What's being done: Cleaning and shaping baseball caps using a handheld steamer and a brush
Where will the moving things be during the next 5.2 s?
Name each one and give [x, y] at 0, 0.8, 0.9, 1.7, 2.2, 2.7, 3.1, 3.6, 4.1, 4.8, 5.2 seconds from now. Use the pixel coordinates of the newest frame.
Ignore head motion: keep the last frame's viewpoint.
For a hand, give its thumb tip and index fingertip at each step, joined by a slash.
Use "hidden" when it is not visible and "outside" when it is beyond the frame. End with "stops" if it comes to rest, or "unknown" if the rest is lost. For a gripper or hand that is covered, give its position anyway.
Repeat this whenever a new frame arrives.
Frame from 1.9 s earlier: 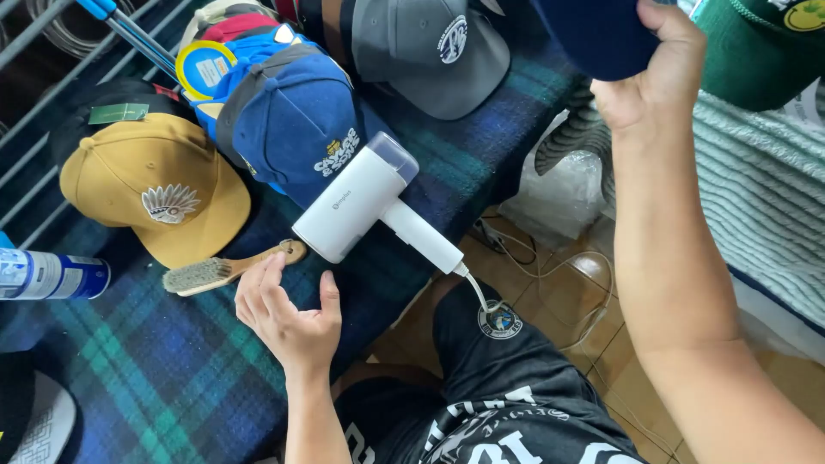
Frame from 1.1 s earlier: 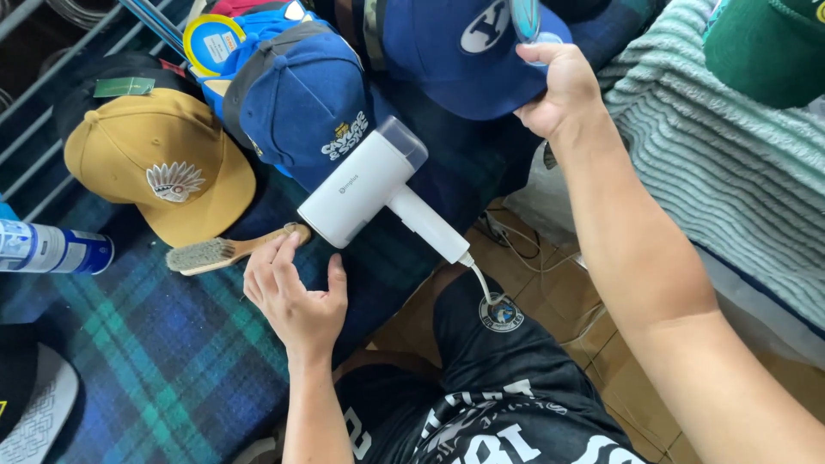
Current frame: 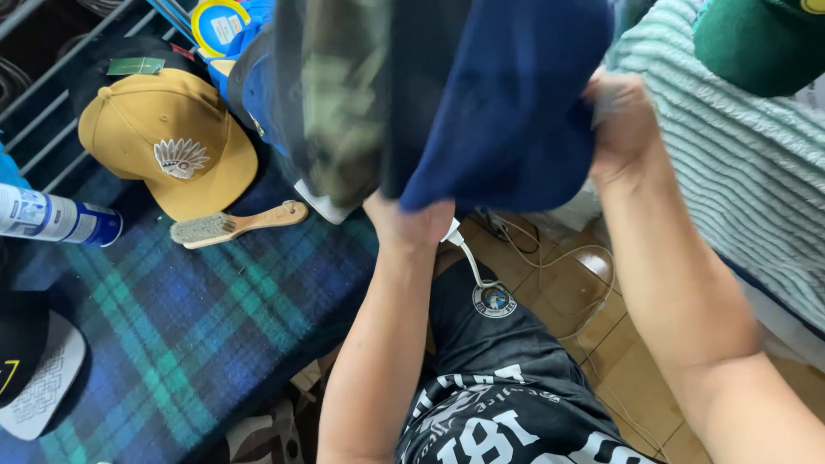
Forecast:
navy cap with Y logo: [516, 103] [515, 36] [484, 31] [454, 105] stops
gray cap with round purple logo: [415, 90] [241, 178] [236, 188] [222, 280] [192, 283] [219, 260] [299, 195] [504, 51] [497, 39] stops
camouflage cap: [346, 97] hidden hidden hidden hidden hidden hidden hidden outside stops
green MADHIGH smiley cap: [761, 45] [761, 45] [761, 45] [761, 45] [761, 45] [761, 45] [761, 45] [761, 45] [761, 45] outside outside
left hand: [394, 149]/[407, 115] [187, 253]/[204, 207] [187, 267]/[206, 220] [176, 343]/[194, 312] [130, 378]/[166, 317] [75, 433]/[140, 286] [298, 281]/[275, 239] [333, 210]/[308, 192] [315, 218]/[304, 210] [292, 224]/[278, 212] [332, 226]/[332, 222]
right hand: [575, 86]/[571, 75] [562, 25]/[545, 8] [523, 27]/[536, 2] [309, 273]/[246, 272] [237, 308]/[269, 306] [254, 287]/[259, 279] [453, 264]/[409, 144] [544, 73]/[587, 28] [703, 63]/[728, 51] outside/[804, 64] [823, 102]/outside

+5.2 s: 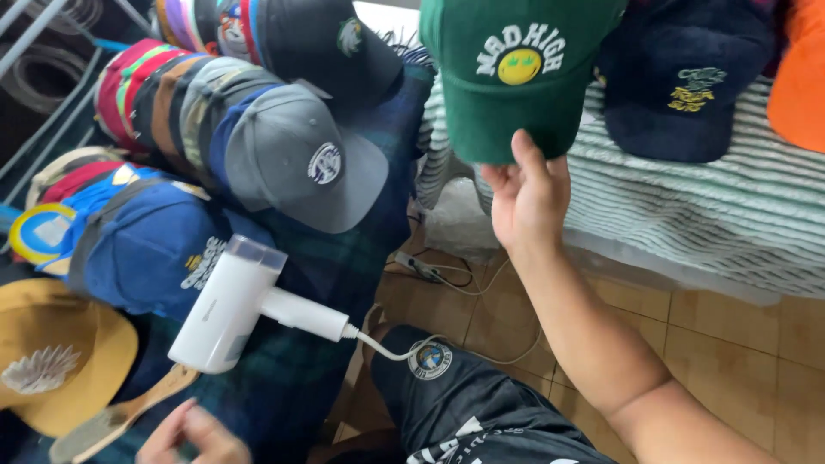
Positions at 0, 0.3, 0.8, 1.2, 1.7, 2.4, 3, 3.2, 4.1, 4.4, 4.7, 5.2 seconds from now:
green MADHIGH smiley cap: [516, 71] [290, 225] outside outside outside outside outside outside outside outside outside outside
left hand: [196, 406]/[196, 400] [339, 373]/[293, 356] outside outside outside outside outside outside outside outside outside outside
right hand: [521, 140]/[526, 121] [374, 295]/[363, 266] outside outside outside outside outside outside outside outside outside outside

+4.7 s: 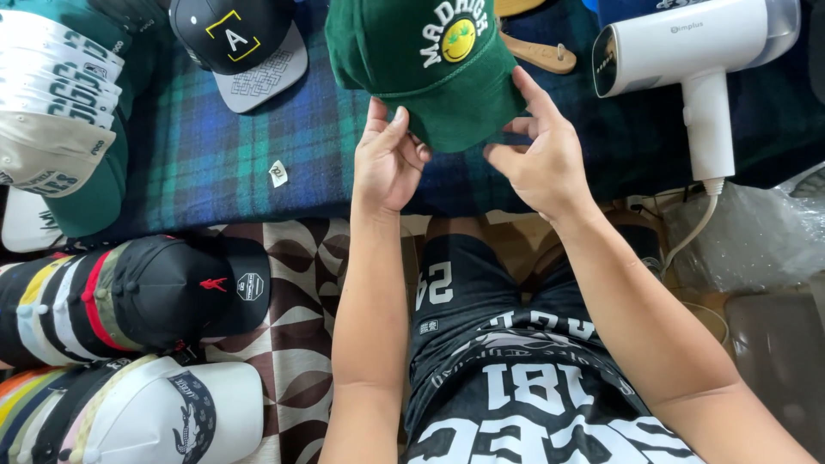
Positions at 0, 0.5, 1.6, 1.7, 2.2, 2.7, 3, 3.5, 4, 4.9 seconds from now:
green MADHIGH smiley cap: [432, 62] [496, 78] [473, 95] [473, 96] [473, 92] [467, 93] [470, 94] [467, 97] [469, 97] [482, 110]
white price sticker marked 700: hidden [563, 48] [516, 63] [516, 66] [519, 67] [508, 78] [515, 77] [510, 81] [512, 78] [508, 70]
left hand: [401, 111]/[396, 83] [493, 124]/[485, 77] [508, 66]/[499, 47] [503, 62]/[500, 49] [511, 62]/[500, 42] [503, 68]/[496, 60] [513, 66]/[509, 51] [504, 68]/[511, 61] [510, 64]/[515, 58] [495, 29]/[499, 29]
right hand: [490, 154]/[515, 70] [536, 111]/[515, 99] [507, 144]/[500, 132] [504, 143]/[497, 128] [501, 142]/[498, 128] [490, 146]/[486, 138] [495, 144]/[490, 140] [491, 146]/[486, 146] stops

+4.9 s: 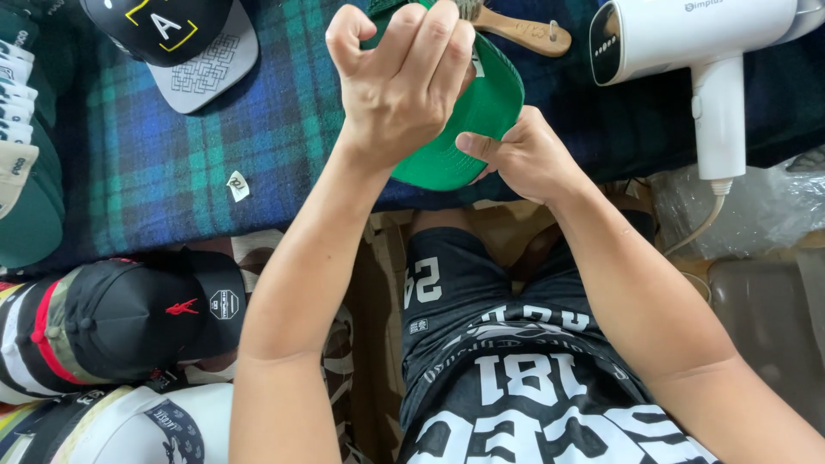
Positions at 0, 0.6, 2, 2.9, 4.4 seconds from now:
green MADHIGH smiley cap: [451, 103] [461, 102] [459, 100] [462, 91] [437, 87]
white price sticker marked 700: [476, 63] [479, 47] [486, 47] [488, 34] hidden
left hand: [458, 17]/[462, 17] [454, 28]/[451, 7] [473, 9]/outside [473, 14]/[479, 4] [223, 182]/[169, 154]
right hand: [460, 139]/[460, 143] [473, 132]/[466, 137] [472, 129]/[467, 127] [481, 119]/[476, 115] [472, 122]/[462, 103]

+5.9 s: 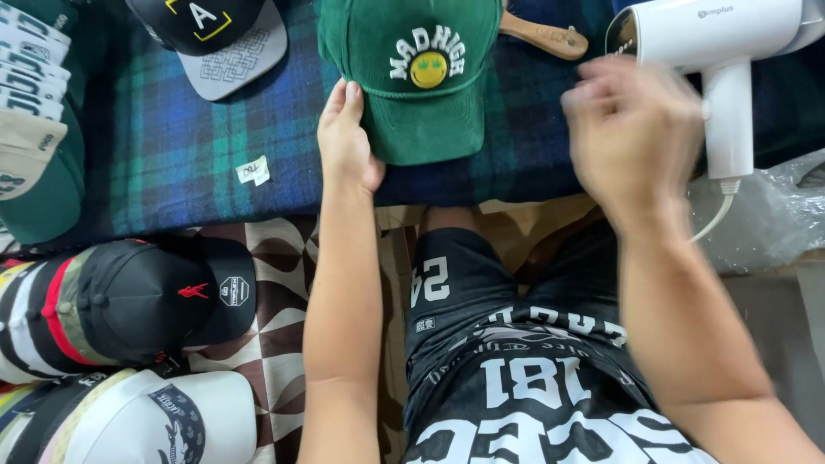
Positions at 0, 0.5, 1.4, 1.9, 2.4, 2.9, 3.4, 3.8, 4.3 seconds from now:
green MADHIGH smiley cap: [415, 71] [426, 68] [436, 88] [486, 89] stops
white handheld steamer: [719, 36] [728, 44] [639, 109] [688, 96] [626, 140] [671, 104] [672, 109] [680, 97] [680, 111]
left hand: [354, 88]/[364, 72] [380, 86]/[353, 51] [374, 100]/[368, 37] [428, 98]/[415, 40] [432, 102]/[434, 49] stops
right hand: [585, 91]/[587, 79] [712, 126]/[749, 99] [614, 179]/[622, 137] [663, 160]/[675, 128] [609, 202]/[634, 155] [646, 163]/[656, 120] [643, 172]/[663, 112] [652, 151]/[672, 108] [645, 172]/[671, 132]

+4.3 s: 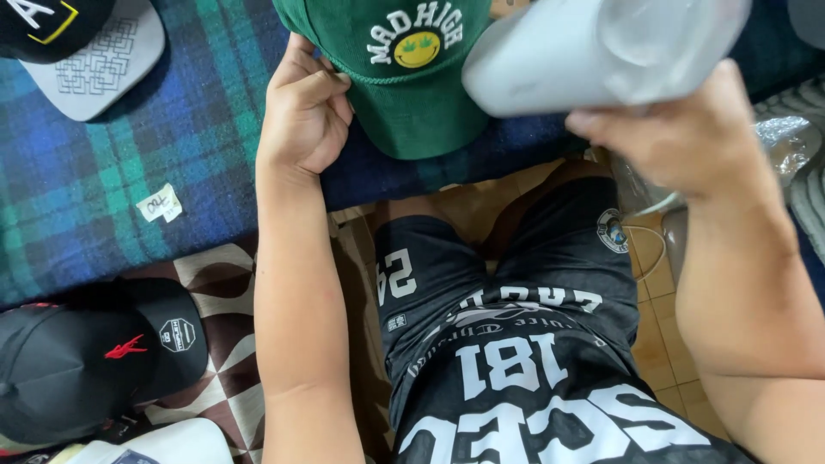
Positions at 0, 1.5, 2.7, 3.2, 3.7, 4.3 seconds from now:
green MADHIGH smiley cap: [402, 62] [393, 79] [386, 107] [389, 102] [383, 90] [383, 44]
white handheld steamer: [606, 54] [581, 97] [598, 122] [605, 136] [619, 107] [567, 47]
left hand: [344, 85]/[334, 24] [334, 86]/[333, 75] [413, 180]/[399, 187] [418, 181]/[403, 188] [393, 170]/[370, 150] [314, 48]/[298, 9]
right hand: [583, 124]/[602, 76] [561, 172]/[589, 131] [568, 184]/[592, 151] [572, 188]/[596, 159] [580, 178]/[609, 143] [550, 108]/[570, 58]

